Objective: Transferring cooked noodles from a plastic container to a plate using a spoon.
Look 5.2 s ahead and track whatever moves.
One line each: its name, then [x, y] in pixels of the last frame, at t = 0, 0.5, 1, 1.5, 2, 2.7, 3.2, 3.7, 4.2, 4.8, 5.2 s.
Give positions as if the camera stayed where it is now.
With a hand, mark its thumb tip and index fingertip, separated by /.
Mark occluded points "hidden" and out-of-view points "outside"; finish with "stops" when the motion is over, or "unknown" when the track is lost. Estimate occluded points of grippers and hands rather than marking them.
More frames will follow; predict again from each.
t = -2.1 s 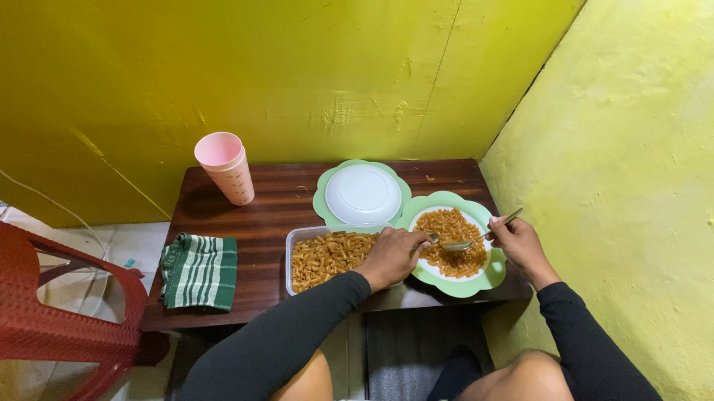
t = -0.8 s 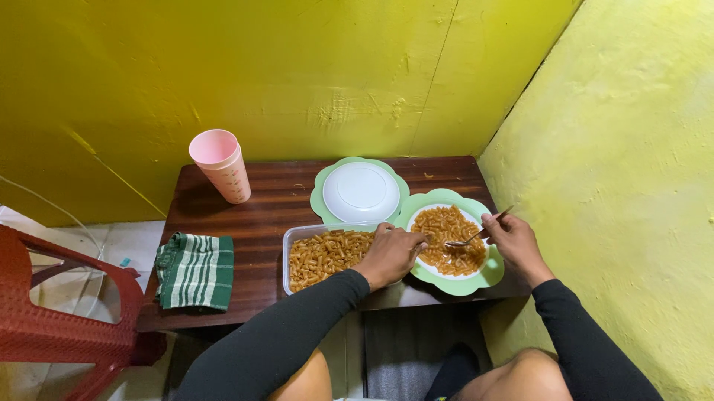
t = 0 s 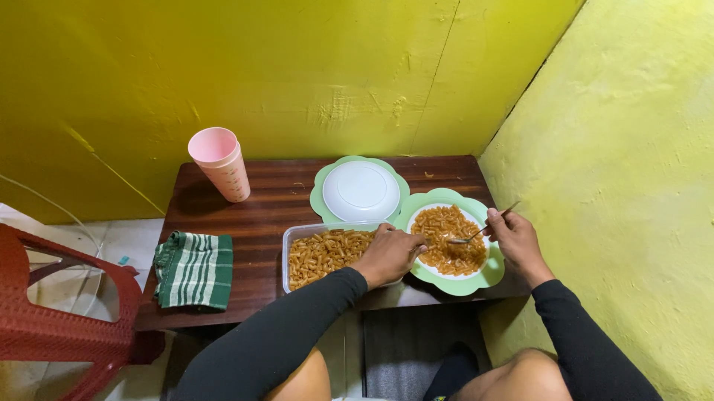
large metal spoon: [481, 231] [483, 229] [462, 220] [388, 235] [384, 237] [390, 236] [416, 223] [441, 218] [471, 230] [466, 233] [469, 228]
small metal spoon: [415, 247] [397, 227] [318, 220] [288, 254] [293, 257] [309, 244] [315, 242] [350, 220] [394, 237] [417, 260] [417, 261]
left hand: [423, 249]/[418, 251] [399, 227]/[404, 233] [322, 220]/[332, 217] [291, 249]/[299, 250] [295, 252]/[302, 255] [312, 240]/[319, 243] [319, 239]/[326, 241] [352, 219]/[361, 222] [398, 251]/[400, 250] [426, 271]/[411, 274] [425, 270]/[408, 273]
right hand: [490, 207]/[486, 221] [491, 206]/[487, 223] [478, 197]/[472, 210] [397, 225]/[391, 228] [393, 226]/[388, 228] [405, 221]/[400, 226] [432, 209]/[425, 214] [456, 206]/[448, 210] [486, 216]/[484, 218] [475, 219]/[473, 222] [477, 215]/[474, 219]

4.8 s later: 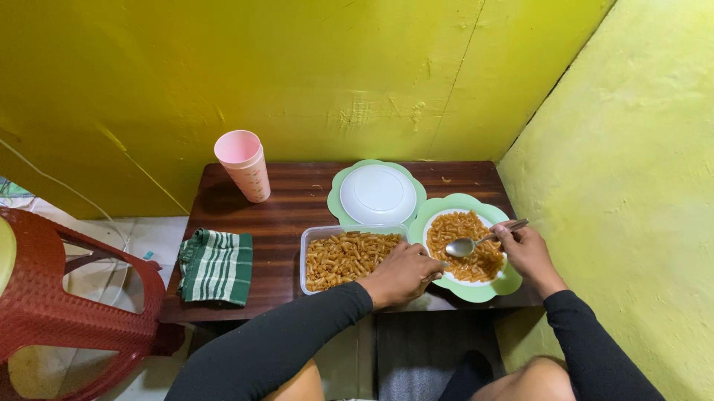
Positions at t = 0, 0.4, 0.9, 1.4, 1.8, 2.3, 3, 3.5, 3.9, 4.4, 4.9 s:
large metal spoon: [484, 238] [487, 233] [484, 235] [488, 232] [476, 221] [405, 233] [402, 231] [404, 238] [406, 236] stops
small metal spoon: [435, 264] [435, 264] [438, 264] [420, 240] [370, 240] [344, 258] [351, 264] [350, 263] [350, 258] [350, 262] [358, 255]
left hand: [444, 275]/[428, 278] [443, 273]/[426, 276] [446, 273]/[436, 274] [425, 240]/[426, 244] [369, 238]/[373, 241] [346, 256]/[350, 258] [357, 264]/[357, 266] [355, 265]/[354, 267] [355, 257]/[356, 259] [355, 264]/[353, 267] [364, 254]/[366, 256]
right hand: [494, 224]/[492, 228] [497, 221]/[493, 225] [492, 223]/[489, 226] [500, 221]/[496, 223] [493, 212]/[484, 212] [415, 225]/[410, 225] [410, 225]/[405, 225] [410, 230]/[405, 233] [415, 225]/[411, 230] [417, 226]/[412, 233] [426, 218]/[420, 224]

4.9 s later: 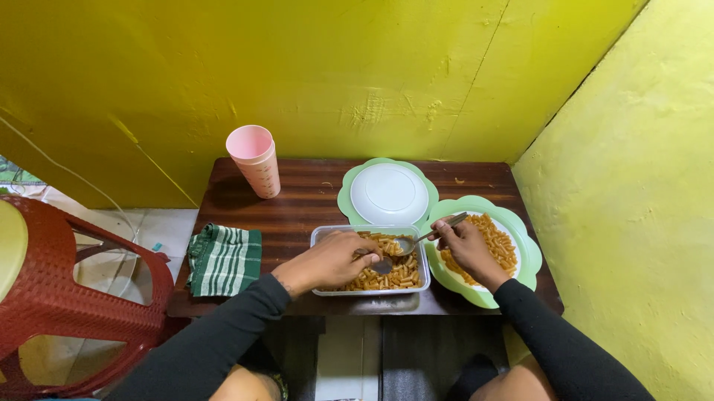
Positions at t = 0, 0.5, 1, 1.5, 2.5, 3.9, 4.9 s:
large metal spoon: [423, 237] [470, 221] [507, 230] [515, 244] [487, 250] [504, 241] [505, 238]
small metal spoon: [369, 258] [401, 244] [441, 255] [437, 257] [436, 253] stops
left hand: [376, 258]/[377, 260] [408, 245]/[409, 247] [446, 259]/[446, 260] [443, 260]/[438, 263] [442, 257]/[441, 257] stops
right hand: [440, 222]/[432, 228] [487, 210]/[478, 214] [526, 221]/[518, 222] [535, 234]/[528, 237] [497, 237]/[494, 238] [513, 228]/[509, 232] [519, 227]/[511, 227]

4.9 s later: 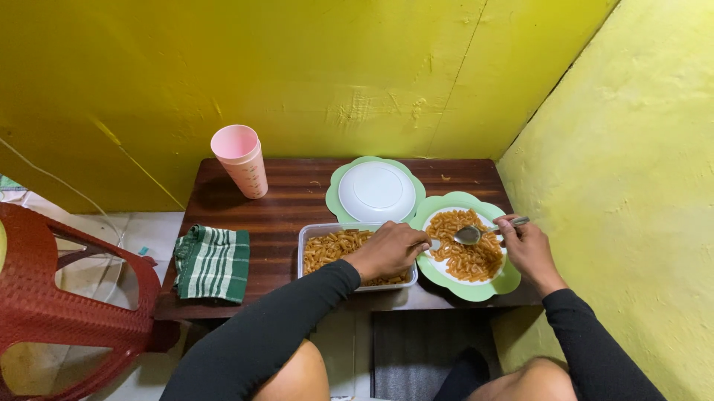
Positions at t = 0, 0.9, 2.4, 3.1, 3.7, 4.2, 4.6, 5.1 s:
large metal spoon: [490, 231] [475, 218] [402, 238] [408, 235] [439, 230] [477, 239] [481, 246] [476, 252]
small metal spoon: [422, 245] [343, 229] [349, 254] [337, 236] [365, 217] [420, 222] [433, 245] [428, 247]
left hand: [426, 245]/[425, 248] [345, 224]/[356, 229] [356, 255]/[361, 253] [342, 231]/[347, 235] [365, 211]/[377, 216] [423, 225]/[427, 225] [439, 245]/[436, 249] [434, 247]/[430, 252]
right hand: [502, 219]/[495, 220] [487, 207]/[481, 211] [409, 231]/[404, 231] [422, 221]/[415, 225] [455, 210]/[448, 216] [493, 220]/[486, 228] [497, 225]/[495, 234] [482, 235]/[483, 243]

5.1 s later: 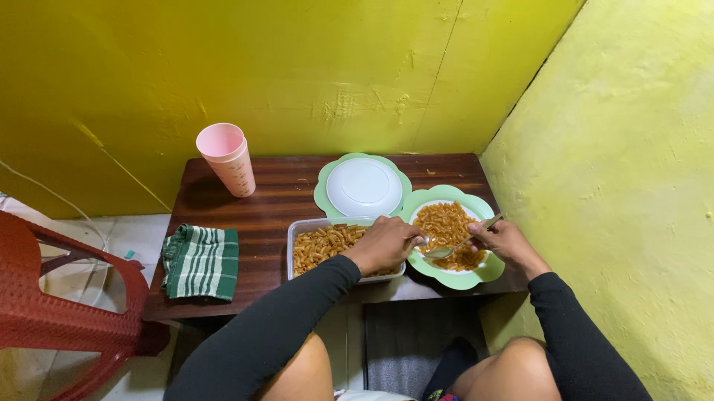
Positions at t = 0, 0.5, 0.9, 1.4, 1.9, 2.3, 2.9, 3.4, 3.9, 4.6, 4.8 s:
large metal spoon: [462, 243] [466, 236] [477, 225] [476, 222] [465, 206] [425, 216] [396, 231] [394, 230] [393, 225] [386, 222] [387, 222]
small metal spoon: [415, 239] [411, 238] [413, 235] [388, 226] [368, 226] [340, 238] [333, 248] [326, 246] [334, 244] stops
left hand: [421, 238]/[418, 244] [418, 238]/[413, 244] [418, 232]/[415, 240] [393, 223]/[396, 225] [373, 220]/[379, 223] [346, 235]/[349, 237] [337, 249]/[343, 249] [330, 246]/[337, 246] [338, 243]/[344, 243] stops
right hand: [468, 226]/[469, 234] [470, 226]/[470, 226] [482, 216]/[482, 216] [483, 213]/[481, 212] [473, 197]/[470, 197] [434, 205]/[430, 207] [396, 228]/[394, 227] [402, 223]/[396, 224] [397, 216]/[394, 217] stops

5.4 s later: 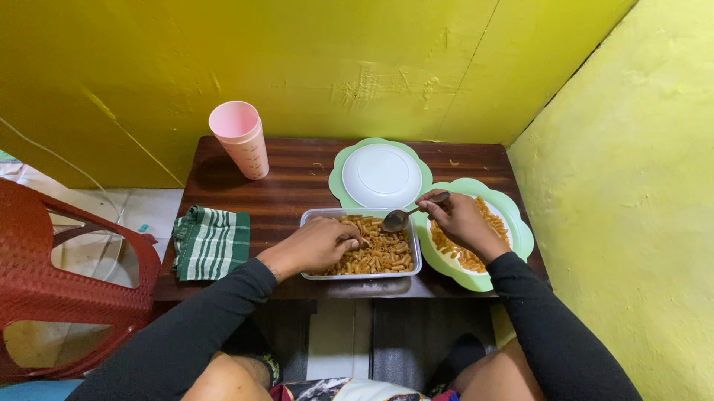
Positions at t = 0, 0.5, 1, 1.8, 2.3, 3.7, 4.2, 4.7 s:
large metal spoon: [413, 211] [404, 222] [411, 221] [481, 206] [484, 215] [487, 215] [484, 209] [464, 191]
small metal spoon: [354, 238] [362, 240] [352, 224] [426, 247] [448, 257] [446, 254] [426, 246] [374, 234]
left hand: [356, 242]/[361, 241] [361, 240]/[365, 239] [355, 222]/[359, 223] [425, 259]/[431, 259] [450, 271]/[445, 265] [449, 264]/[439, 262] [428, 245]/[431, 248] [373, 227]/[384, 227]
right hand: [424, 205]/[419, 203] [410, 215]/[406, 216] [422, 205]/[418, 209] [495, 193]/[491, 195] [494, 200]/[490, 203] [498, 199]/[494, 205] [493, 193]/[488, 198] [480, 177]/[473, 180]

